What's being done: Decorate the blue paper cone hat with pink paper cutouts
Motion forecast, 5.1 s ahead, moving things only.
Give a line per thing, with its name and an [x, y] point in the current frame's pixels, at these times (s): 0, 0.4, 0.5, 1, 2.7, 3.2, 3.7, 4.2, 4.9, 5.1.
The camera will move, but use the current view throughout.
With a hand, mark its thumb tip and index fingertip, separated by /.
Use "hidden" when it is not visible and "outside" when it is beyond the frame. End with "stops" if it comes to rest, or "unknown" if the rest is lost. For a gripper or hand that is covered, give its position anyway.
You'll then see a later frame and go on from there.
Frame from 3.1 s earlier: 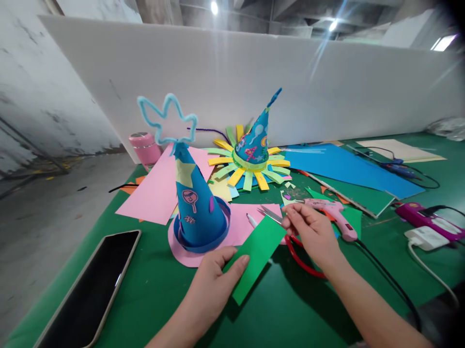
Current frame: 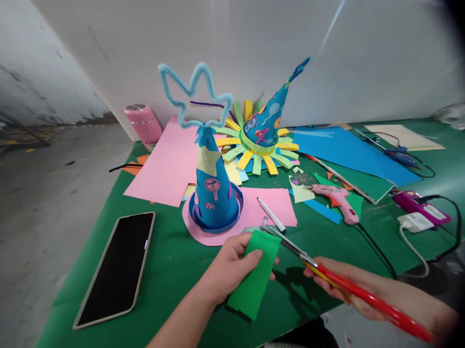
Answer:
green paper strip: [255, 275] [254, 273] [254, 274] [253, 275] [250, 281] [250, 283] [250, 284] [250, 281] [252, 282] [253, 284]
left hand: [267, 251]/[271, 248] [268, 252]/[272, 251] [268, 252]/[272, 252] [267, 249]/[269, 253] [268, 252]/[271, 257] [268, 254]/[271, 258] [267, 256]/[270, 260] [265, 255]/[266, 266] [267, 259]/[265, 273] [269, 260]/[264, 276]

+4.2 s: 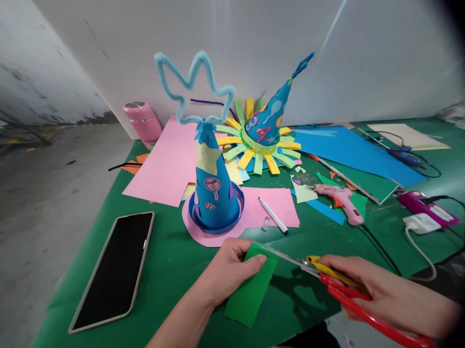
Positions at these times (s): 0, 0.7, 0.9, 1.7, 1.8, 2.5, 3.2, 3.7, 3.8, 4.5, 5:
green paper strip: [251, 285] [254, 286] [255, 288] [256, 291] [256, 291] [256, 296] [274, 279] [276, 286] [276, 295] [258, 258] [244, 255]
red and yellow scissors: [328, 277] [327, 278] [327, 277] [324, 275] [323, 275] [322, 275] [302, 259] [324, 250] [327, 242] [322, 244] [325, 222]
left hand: [267, 258]/[268, 269] [269, 261]/[268, 276] [271, 263]/[267, 279] [272, 266]/[264, 282] [272, 266]/[267, 281] [279, 267]/[278, 282] [266, 242]/[257, 241] [293, 269]/[292, 274] [298, 281]/[295, 288] [268, 255]/[273, 265] [250, 249]/[250, 252]
right hand: [338, 299]/[311, 269] [334, 297]/[310, 258] [332, 297]/[309, 260] [329, 296]/[309, 274] [329, 296]/[309, 273] [328, 293]/[310, 277] [287, 279]/[287, 261] [301, 256]/[302, 250] [303, 253]/[304, 246] [299, 250]/[299, 241] [332, 235]/[335, 221]

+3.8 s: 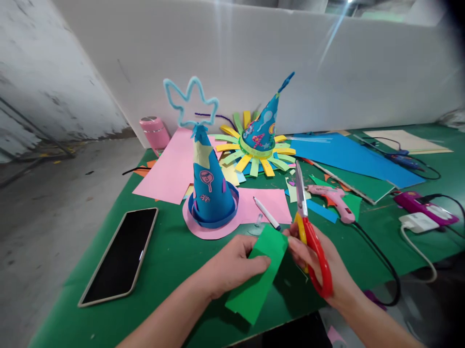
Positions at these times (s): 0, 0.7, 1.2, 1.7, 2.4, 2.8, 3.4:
green paper strip: [258, 274] [243, 242] [233, 241] [241, 249] [227, 249] [227, 249] [226, 255]
red and yellow scissors: [307, 228] [303, 231] [317, 221] [309, 217] stops
left hand: [278, 262]/[275, 268] [252, 238]/[257, 249] [238, 236]/[239, 240] [247, 244]/[246, 246] [248, 248]/[254, 274] [251, 248]/[255, 268] [251, 250]/[260, 279]
right hand: [285, 239]/[289, 235] [282, 235]/[285, 231] [324, 232]/[327, 220] [275, 265]/[265, 261] [257, 242]/[263, 246] [257, 246]/[265, 247] [259, 248]/[264, 252]

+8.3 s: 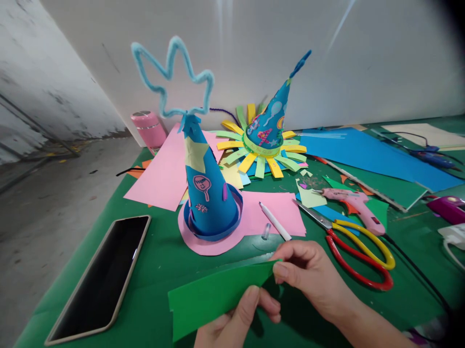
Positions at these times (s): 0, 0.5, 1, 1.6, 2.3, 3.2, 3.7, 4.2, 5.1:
green paper strip: [222, 295] [221, 298] [221, 284] [232, 255] [233, 258] [236, 263] [228, 264] [232, 260] [222, 256]
right hand: [274, 269]/[276, 273] [280, 276]/[279, 276] [270, 253]/[276, 273] [261, 257]/[272, 274] [258, 266]/[274, 280] [264, 270]/[283, 291] [265, 266]/[286, 293] [259, 277]/[273, 293] [284, 244]/[276, 256]

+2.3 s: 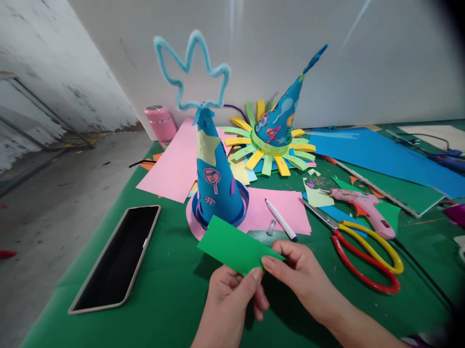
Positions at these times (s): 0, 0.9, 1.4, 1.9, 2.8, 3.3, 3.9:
green paper strip: [238, 248] [242, 254] [233, 255] [238, 251] [227, 246] [223, 246] [240, 243]
left hand: [262, 269]/[261, 295] [268, 272]/[262, 300] [265, 272]/[257, 305] [264, 273]/[258, 295] [247, 260]/[243, 281] [247, 261]/[244, 278] [253, 264]/[250, 288]
right hand: [263, 258]/[278, 273] [269, 262]/[286, 283] [269, 259]/[289, 285] [263, 268]/[276, 285] [289, 239]/[280, 251] [280, 248]/[280, 263] [262, 272]/[277, 290]

